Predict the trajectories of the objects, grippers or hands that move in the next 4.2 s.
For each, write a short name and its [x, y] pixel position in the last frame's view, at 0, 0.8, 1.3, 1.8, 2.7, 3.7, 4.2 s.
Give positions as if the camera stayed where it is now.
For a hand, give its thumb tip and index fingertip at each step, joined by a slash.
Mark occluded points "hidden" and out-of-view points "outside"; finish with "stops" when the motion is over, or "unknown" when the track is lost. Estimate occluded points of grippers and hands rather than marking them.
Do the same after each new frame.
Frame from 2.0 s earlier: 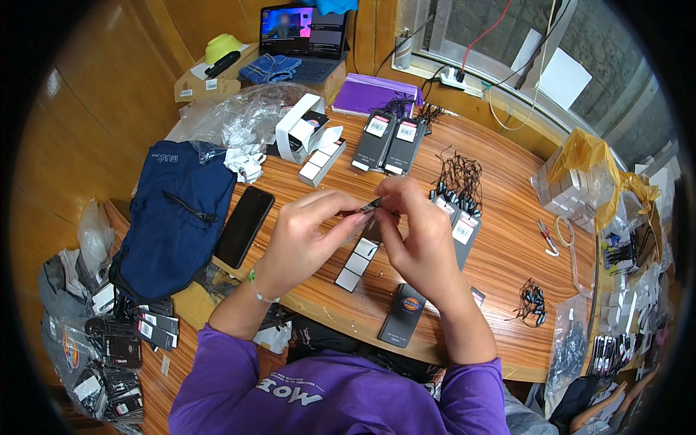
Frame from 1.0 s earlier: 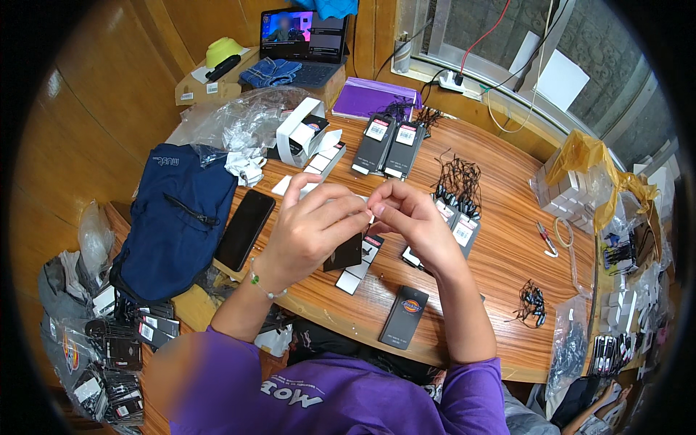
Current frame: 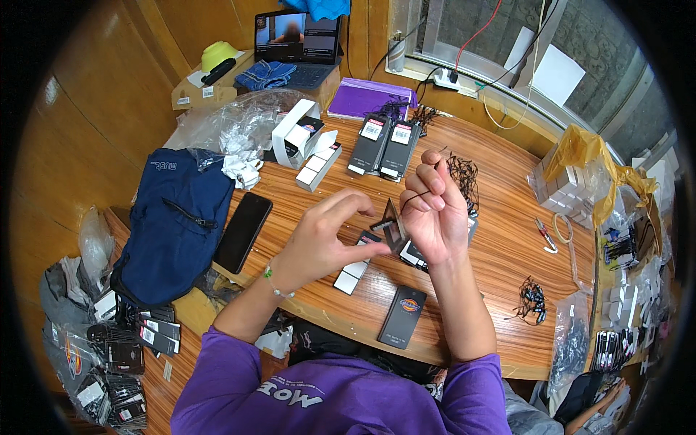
black hang tag with barcode label: [393, 229] [357, 247] [367, 247] [367, 254] [358, 241] [365, 240] [393, 222]
black string with plastic Dickies seal: [409, 204] [347, 200] [352, 205] [355, 215] [357, 215] [381, 170] [443, 153]
left hand: [382, 234]/[372, 215] [343, 204]/[348, 189] [349, 209]/[353, 193] [355, 220]/[358, 208] [347, 208]/[359, 205] [360, 205]/[349, 179] [394, 214]/[382, 178]
right hand: [448, 160]/[439, 157] [372, 216]/[378, 193] [372, 218]/[380, 194] [368, 225]/[375, 201] [368, 217]/[371, 203] [391, 177]/[369, 204] [440, 151]/[414, 153]

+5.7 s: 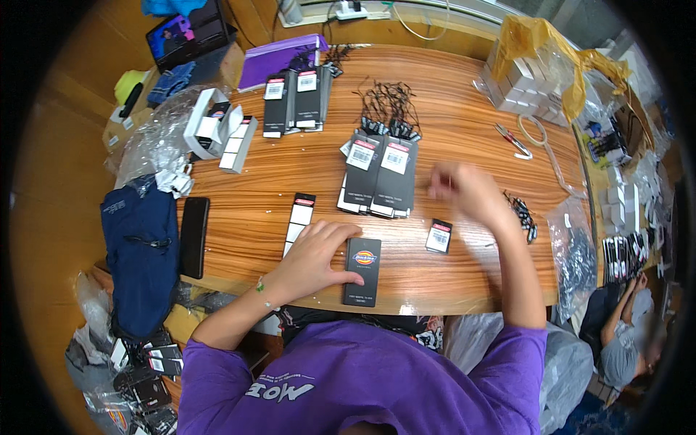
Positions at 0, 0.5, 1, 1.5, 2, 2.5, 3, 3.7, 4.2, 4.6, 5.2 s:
black hang tag with Dickies logo: [362, 272] [363, 270] [355, 266] [379, 269] [360, 247] [361, 254] [361, 258] [299, 226] [290, 250] [275, 243] [237, 180]
black string with plastic Dickies seal: hidden hidden hidden hidden hidden [528, 231] [555, 207] [301, 161] [273, 164] [257, 167] [263, 87]
red and white barcode sticker: [439, 236] [442, 236] [440, 233] [387, 256] [361, 232] [361, 238] [361, 243] [260, 205] [265, 240] [255, 234] [217, 171]
left hand: [361, 280]/[359, 234] [358, 278]/[360, 234] [353, 259]/[352, 238] [372, 260]/[379, 231] [347, 234]/[352, 207] [349, 238]/[356, 215] [350, 241]/[358, 217] [280, 199]/[292, 171] [279, 228]/[298, 204] [273, 220]/[289, 192] [231, 169]/[231, 142]
right hand: [432, 188]/[440, 175] [440, 241]/[450, 224] [447, 230]/[456, 217] [386, 251]/[399, 228] [539, 240]/[541, 238] [528, 233]/[531, 233] [577, 204]/[572, 205] [310, 175]/[317, 175] [297, 181]/[284, 202] [264, 164]/[256, 172] [267, 93]/[256, 101]

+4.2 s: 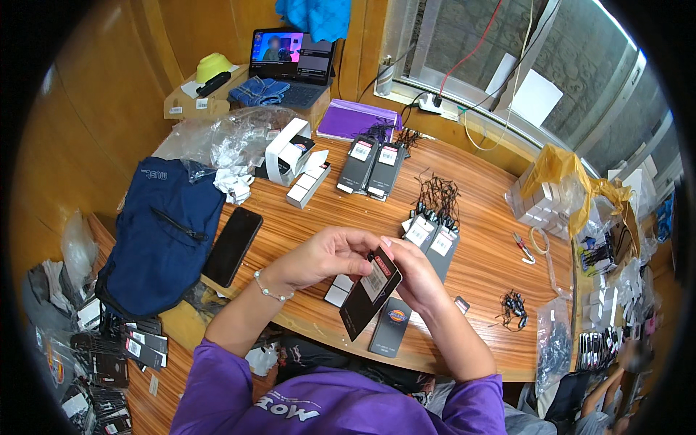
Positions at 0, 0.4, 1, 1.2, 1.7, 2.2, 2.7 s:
black hang tag with Dickies logo: [369, 291] [358, 282] [340, 220] [326, 203] [328, 200] [330, 205] [335, 192]
black string with plastic Dickies seal: [380, 220] [357, 216] [399, 160] [364, 179] [356, 199] [352, 202] [348, 205]
red and white barcode sticker: [375, 277] [366, 269] [340, 208] [328, 195] [330, 195] [334, 199] hidden
left hand: [371, 271]/[386, 258] [362, 264]/[379, 246] [333, 208]/[340, 185] [321, 197]/[324, 172] [322, 196]/[323, 171] [327, 204]/[331, 182] [328, 207]/[334, 186]
right hand: [386, 239]/[365, 252] [366, 216]/[353, 220] [401, 166]/[390, 167] [370, 181]/[367, 182] [350, 201]/[354, 201] [347, 199]/[352, 200] [347, 190]/[340, 202]

